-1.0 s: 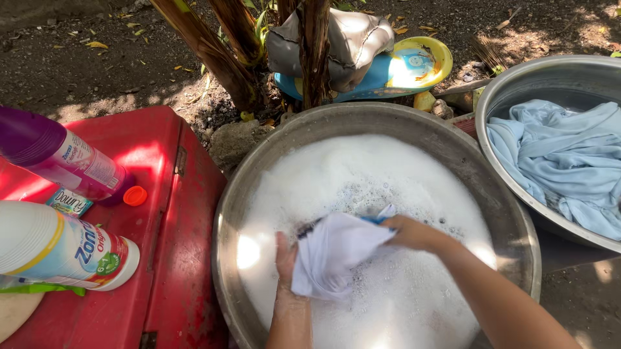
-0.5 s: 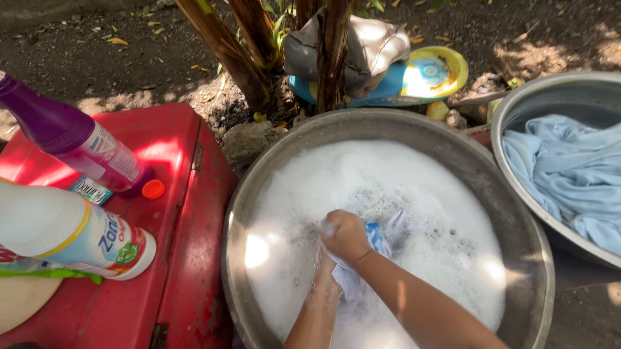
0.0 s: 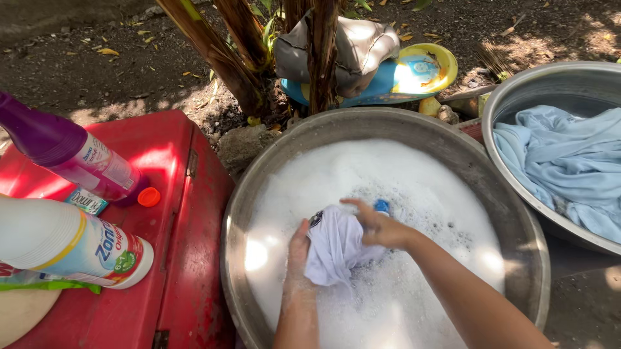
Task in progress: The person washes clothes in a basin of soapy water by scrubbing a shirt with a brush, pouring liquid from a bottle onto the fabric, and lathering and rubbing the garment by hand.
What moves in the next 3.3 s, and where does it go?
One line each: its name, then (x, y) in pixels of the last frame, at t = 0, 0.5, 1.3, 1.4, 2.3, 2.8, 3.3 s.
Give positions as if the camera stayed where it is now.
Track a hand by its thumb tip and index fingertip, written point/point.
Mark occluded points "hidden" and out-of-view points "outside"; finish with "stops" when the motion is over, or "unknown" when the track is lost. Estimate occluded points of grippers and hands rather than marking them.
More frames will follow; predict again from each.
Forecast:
white shirt with blue print: (338, 244) (354, 247) (357, 243) (363, 244) (353, 255) (372, 231) (379, 236)
left hand: (305, 221)/(330, 218) (301, 227)/(321, 224) (335, 227)/(343, 228) (339, 226)/(342, 222) (345, 243)/(350, 241) (356, 248)/(365, 251) (328, 223)/(344, 228)
right hand: (359, 234)/(349, 200) (332, 245)/(346, 229) (383, 242)/(391, 210) (386, 253)/(388, 222) (346, 210)/(349, 192) (392, 193)/(383, 192) (319, 228)/(327, 235)

